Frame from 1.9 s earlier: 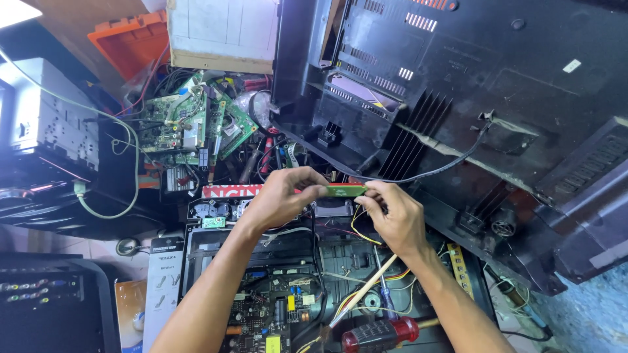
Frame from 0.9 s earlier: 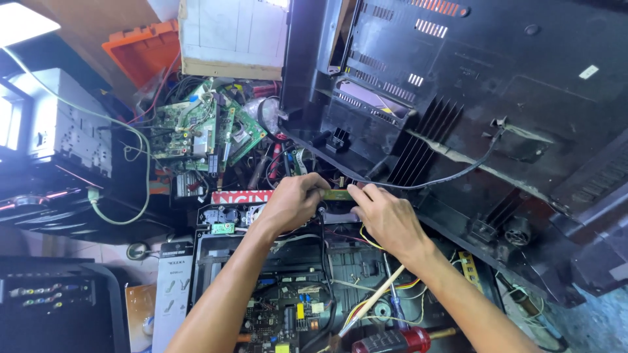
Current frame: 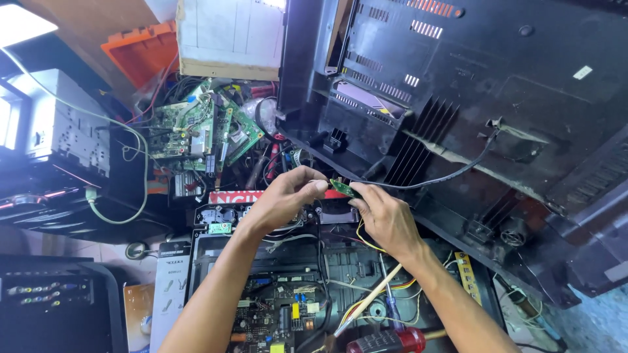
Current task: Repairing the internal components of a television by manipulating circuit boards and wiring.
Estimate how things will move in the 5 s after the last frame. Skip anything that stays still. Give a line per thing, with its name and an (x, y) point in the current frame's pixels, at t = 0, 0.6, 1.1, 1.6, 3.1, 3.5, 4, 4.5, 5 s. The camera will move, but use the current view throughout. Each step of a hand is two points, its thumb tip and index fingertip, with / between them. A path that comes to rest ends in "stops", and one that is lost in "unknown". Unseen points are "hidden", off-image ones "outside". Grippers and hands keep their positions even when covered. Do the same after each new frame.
small narrow green and tan button circuit board: (342, 188) (339, 189) (343, 189) (341, 189) (332, 202) (333, 205) stops
left hand: (325, 185)/(325, 183) (312, 182)/(323, 179) (313, 178)/(319, 180) (320, 192)/(322, 184) (309, 203)/(314, 193) (319, 201)/(318, 202) (314, 201)/(314, 205) stops
right hand: (353, 200)/(348, 185) (349, 202)/(346, 187) (351, 201)/(348, 187) (351, 201)/(348, 187) (348, 211)/(343, 200) (350, 209)/(342, 201) (358, 208)/(348, 207) (368, 210)/(359, 192) (371, 217)/(354, 195)

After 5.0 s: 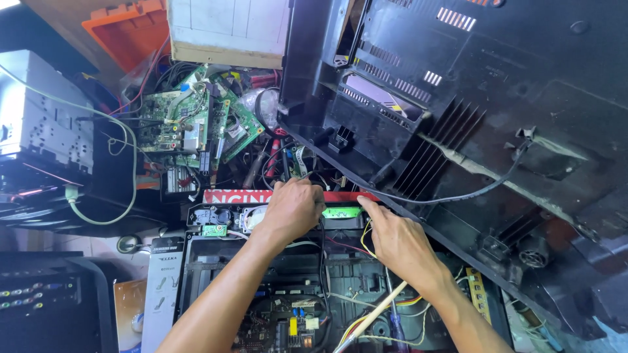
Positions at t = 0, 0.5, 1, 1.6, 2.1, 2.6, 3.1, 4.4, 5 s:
left hand: (315, 208)/(316, 208) (313, 202)/(316, 214) (314, 201)/(316, 214) (315, 201)/(319, 211) (320, 200)/(320, 213) (319, 201)/(319, 215) (330, 204)/(319, 211) (320, 204)/(320, 211) (336, 192)/(330, 195)
right hand: (379, 226)/(361, 201) (376, 226)/(361, 197) (377, 229)/(358, 201) (373, 232)/(356, 213) (368, 225)/(362, 202) (377, 233)/(362, 205) (378, 256)/(369, 244) (323, 266)/(338, 233) (322, 268)/(338, 233)

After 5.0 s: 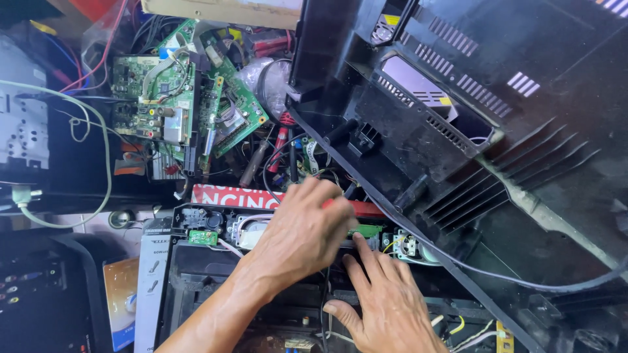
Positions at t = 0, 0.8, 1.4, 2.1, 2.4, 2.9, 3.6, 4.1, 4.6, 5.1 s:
small narrow green and tan button circuit board: (360, 231) (355, 231) (354, 229) (354, 229) (354, 229) (357, 229) (352, 226) (360, 215) (335, 193) (326, 194)
left hand: (351, 221)/(343, 220) (342, 245)/(339, 224) (331, 250)/(316, 236) (336, 259)/(318, 241) (336, 257)/(322, 240) (338, 257)/(338, 241) (338, 246)/(339, 242) (345, 230)/(348, 224) (327, 215)/(320, 210) (311, 207)/(311, 200)
right hand: (324, 305)/(347, 257) (324, 305)/(347, 257) (323, 308)/(346, 255) (329, 312)/(348, 256) (325, 313)/(347, 256) (322, 308)/(346, 252) (321, 309)/(346, 253) (320, 309)/(347, 254) (334, 292)/(367, 244) (333, 293)/(362, 251)

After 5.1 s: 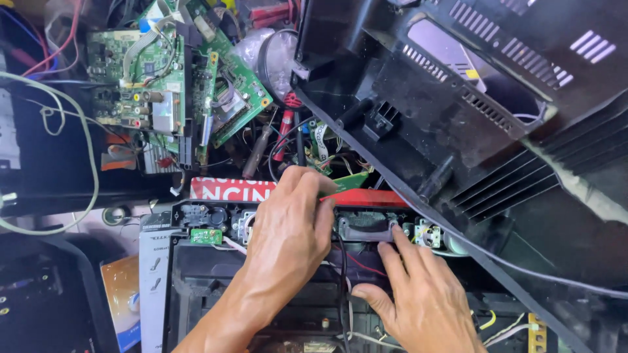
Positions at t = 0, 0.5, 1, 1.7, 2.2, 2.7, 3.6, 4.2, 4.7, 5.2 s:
small narrow green and tan button circuit board: (345, 183) (378, 209) (379, 219) (375, 222) (376, 221) (375, 220) (377, 220) (378, 222) (382, 220) (354, 182)
left hand: (330, 199)/(330, 192) (351, 212)/(371, 200) (334, 222)/(364, 216) (336, 221)/(355, 225) (345, 219)/(351, 226) (345, 215)/(351, 221) (354, 225)/(360, 224) (348, 222)/(354, 222) (363, 209)/(363, 216) (324, 189)/(341, 184)
right hand: (355, 291)/(384, 243) (364, 322)/(382, 275) (398, 280)/(410, 246) (351, 332)/(382, 256) (344, 325)/(378, 254) (351, 307)/(377, 252) (348, 310)/(375, 250) (347, 307)/(378, 258) (347, 304)/(378, 253) (348, 306)/(376, 252)

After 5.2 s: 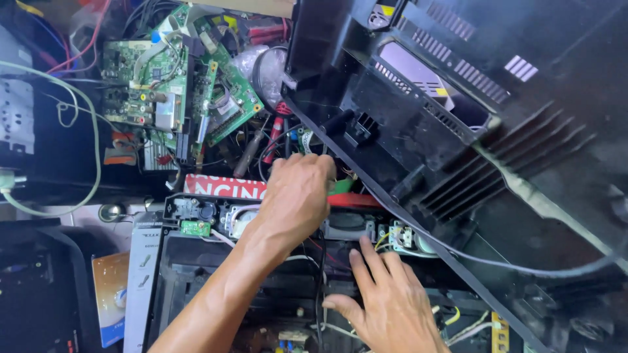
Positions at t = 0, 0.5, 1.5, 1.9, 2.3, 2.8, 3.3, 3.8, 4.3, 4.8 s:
small narrow green and tan button circuit board: (338, 186) (329, 178) (326, 189) (331, 194) (338, 201) (349, 214) (355, 216) (361, 224) (363, 233) (353, 221)
left hand: (308, 191)/(325, 186) (309, 173)/(318, 180) (298, 190)/(315, 187) (304, 187)/(323, 190) (317, 193)/(329, 196) (328, 201)/(340, 207) (330, 207)/(347, 210) (342, 218)/(355, 219) (347, 238)/(345, 232) (326, 216)/(337, 217)
right hand: (326, 300)/(355, 252) (327, 302)/(356, 252) (327, 302)/(356, 253) (327, 302)/(356, 252) (327, 302)/(356, 252) (327, 302)/(356, 253) (327, 302)/(356, 253) (364, 254)/(382, 210) (377, 246)/(380, 241) (361, 256)/(375, 229)

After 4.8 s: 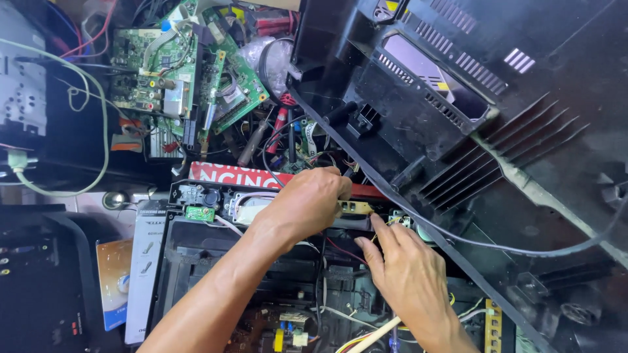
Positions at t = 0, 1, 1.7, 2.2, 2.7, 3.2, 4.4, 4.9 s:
small narrow green and tan button circuit board: (353, 208) (354, 210) (339, 178) (342, 179) (353, 207) (353, 209) (350, 207) (349, 206)
left hand: (327, 203)/(338, 204) (345, 215)/(337, 200) (310, 173)/(318, 182) (308, 176)/(321, 183) (327, 195)/(331, 201) (321, 203)/(328, 205) (326, 199)/(328, 198) (325, 192)/(328, 194)
right hand: (361, 241)/(375, 216) (350, 256)/(367, 219) (352, 257)/(375, 226) (354, 252)/(362, 224) (371, 236)/(374, 220) (363, 245)/(369, 215) (347, 249)/(364, 210) (348, 249)/(363, 210)

